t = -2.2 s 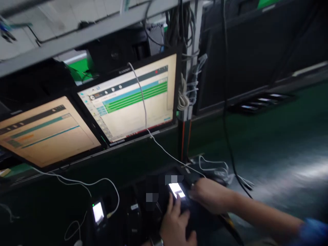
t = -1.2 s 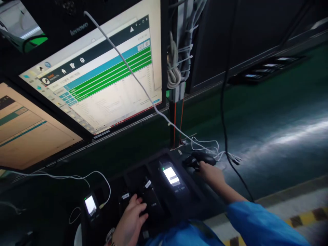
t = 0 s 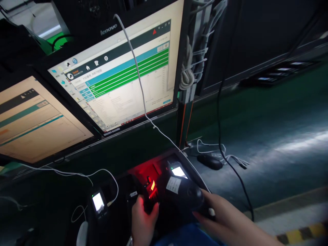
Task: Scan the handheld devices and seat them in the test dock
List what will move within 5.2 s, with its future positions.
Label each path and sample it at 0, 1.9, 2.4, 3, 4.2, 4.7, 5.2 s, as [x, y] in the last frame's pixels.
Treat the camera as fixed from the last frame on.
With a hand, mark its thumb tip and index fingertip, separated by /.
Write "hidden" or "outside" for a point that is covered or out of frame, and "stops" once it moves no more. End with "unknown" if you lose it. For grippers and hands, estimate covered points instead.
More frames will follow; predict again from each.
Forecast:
black barcode scanner: [187, 194] [205, 179] [205, 179] [205, 179] hidden hidden hidden
black handheld device with label: [150, 191] [140, 200] [141, 203] [142, 201] [147, 178] stops
white USB cable: [154, 126] [154, 126] [147, 128] [144, 125] [140, 129] stops
white USB cable: [85, 176] [85, 176] [85, 176] [85, 176] [85, 176] [87, 185] [89, 184]
left hand: [157, 202]/[151, 198] [135, 198]/[144, 192] [141, 206]/[150, 190] [154, 209]/[155, 204] [121, 212]/[121, 203] unknown
right hand: [192, 210]/[179, 197] [192, 153]/[197, 157] [160, 202]/[153, 208] [159, 209]/[160, 219] [152, 186]/[142, 186] [113, 219]/[113, 217] [117, 231]/[119, 222]

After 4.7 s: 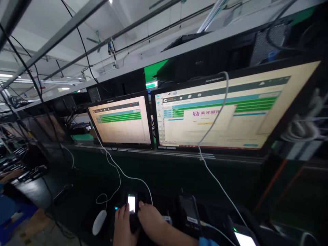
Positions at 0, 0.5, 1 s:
right hand: [142, 219]/[141, 218] [143, 233]/[145, 227] [143, 223]/[140, 219]

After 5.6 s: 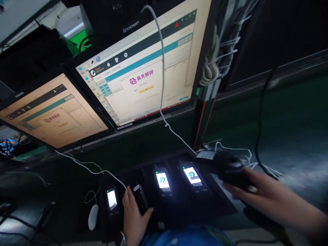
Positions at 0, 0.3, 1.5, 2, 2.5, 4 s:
black barcode scanner: hidden [184, 195] [214, 163] hidden hidden hidden
black handheld device with label: [140, 198] [138, 199] [137, 198] [135, 199] [138, 202] [132, 205]
white USB cable: [167, 124] [167, 124] [167, 124] [167, 124] [187, 103] [153, 120]
left hand: [145, 206]/[127, 186] [144, 210]/[129, 186] [142, 200]/[125, 187] [142, 203]/[124, 185] [133, 200]/[126, 178] [124, 187]/[127, 180]

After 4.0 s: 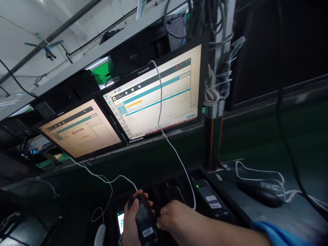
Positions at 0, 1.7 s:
black handheld device with label: [145, 220] [148, 212]
left hand: [137, 197]/[140, 192] [108, 211]/[106, 206]
right hand: [169, 230]/[167, 238] [194, 226]/[187, 217]

